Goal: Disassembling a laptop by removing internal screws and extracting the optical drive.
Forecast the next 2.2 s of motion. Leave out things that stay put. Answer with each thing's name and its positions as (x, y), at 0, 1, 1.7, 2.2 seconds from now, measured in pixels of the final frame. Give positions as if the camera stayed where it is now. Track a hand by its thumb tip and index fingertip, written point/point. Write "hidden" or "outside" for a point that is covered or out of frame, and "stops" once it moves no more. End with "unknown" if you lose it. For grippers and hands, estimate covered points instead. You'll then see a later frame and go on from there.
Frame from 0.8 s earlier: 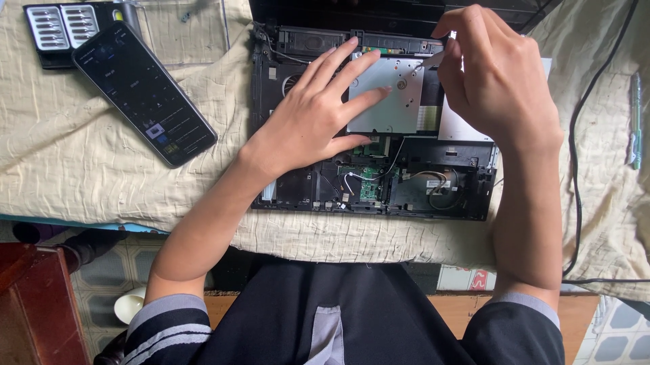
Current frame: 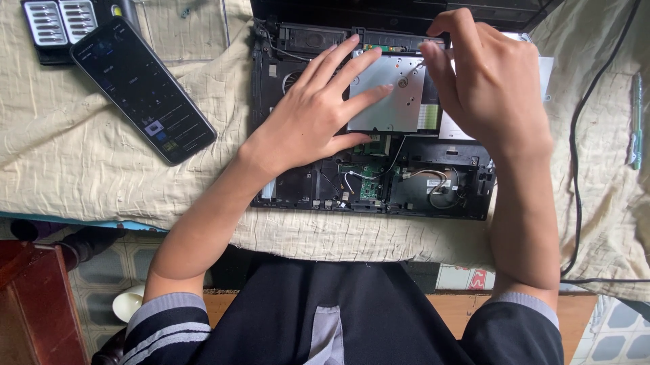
right hand: (428, 35)/(438, 26) (444, 32)/(440, 14) (438, 34)/(445, 8) (442, 34)/(440, 18)

